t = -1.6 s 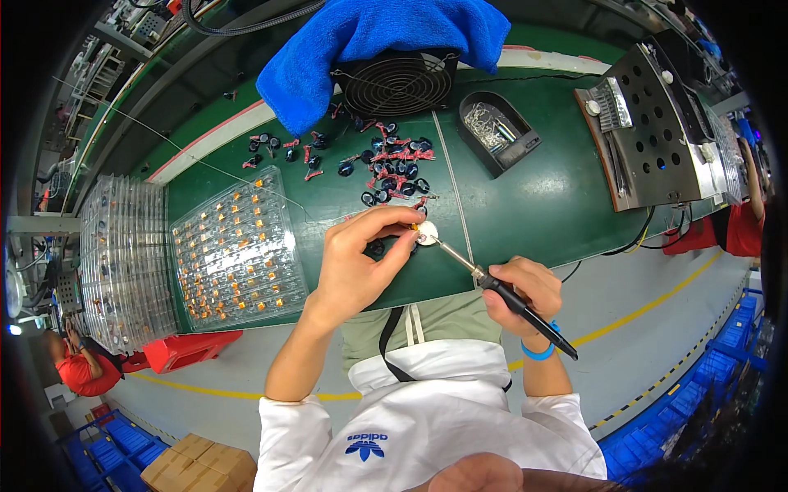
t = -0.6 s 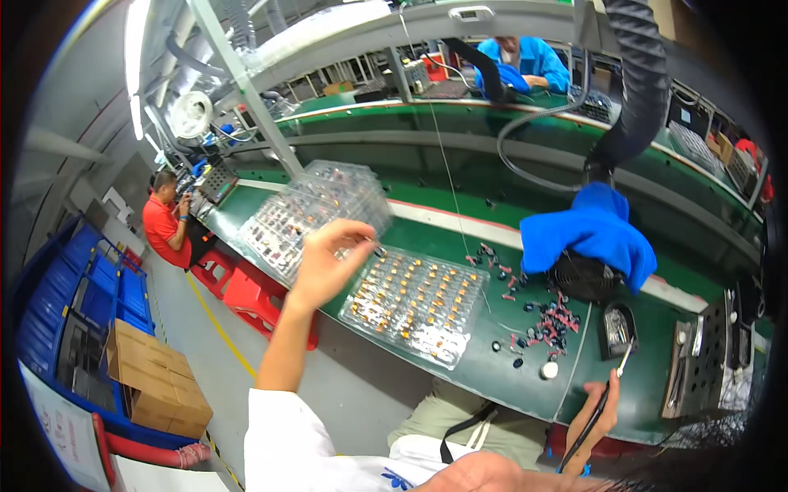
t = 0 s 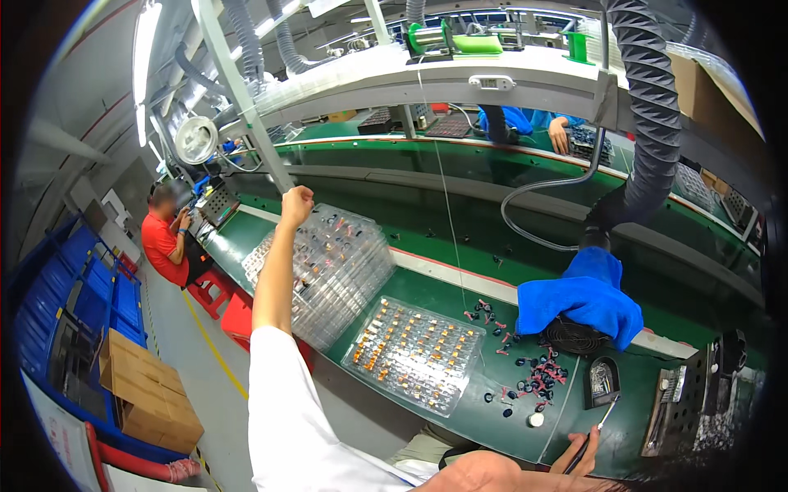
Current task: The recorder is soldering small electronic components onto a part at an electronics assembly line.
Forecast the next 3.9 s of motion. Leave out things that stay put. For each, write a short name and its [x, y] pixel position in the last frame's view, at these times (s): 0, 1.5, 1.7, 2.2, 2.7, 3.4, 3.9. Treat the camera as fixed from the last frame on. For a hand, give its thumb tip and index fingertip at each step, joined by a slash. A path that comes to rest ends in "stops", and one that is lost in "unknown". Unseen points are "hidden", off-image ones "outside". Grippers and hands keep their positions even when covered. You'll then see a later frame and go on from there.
small orange circuit board with wired speaker: [311, 199] [458, 280] [415, 277] [315, 270] hidden hidden hidden
left hand: [311, 200]/[310, 192] [470, 285]/[471, 264] [369, 293]/[369, 270] [310, 278]/[313, 268] [369, 277]/[375, 268] [424, 261]/[425, 251] [512, 412]/[515, 405]
right hand: [581, 439]/[597, 425] [582, 437]/[597, 422] [587, 432]/[603, 419] [590, 430]/[605, 416] [581, 438]/[596, 424] [571, 438]/[586, 426] [568, 440]/[577, 430]

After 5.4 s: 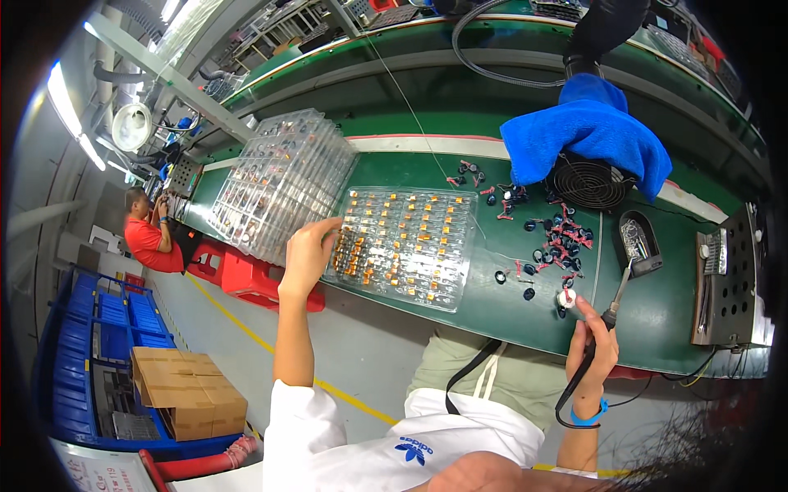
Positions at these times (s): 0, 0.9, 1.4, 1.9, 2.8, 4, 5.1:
black-handled soldering iron: [605, 327] [614, 354] [602, 367] [593, 370] [588, 368] [591, 370] [616, 354]
small orange circuit board: [340, 230] [556, 285] [556, 283] [559, 293] stops
left hand: [331, 234]/[335, 221] [541, 289]/[555, 282] [552, 290]/[565, 262] [554, 297]/[573, 262] [553, 299]/[578, 263] [551, 298]/[567, 267] [554, 299]/[565, 284]
right hand: [584, 321]/[589, 311] [591, 359]/[617, 331] [589, 365]/[605, 346] [581, 360]/[593, 351] [568, 359]/[591, 344] [575, 361]/[591, 349] [600, 339]/[621, 329]

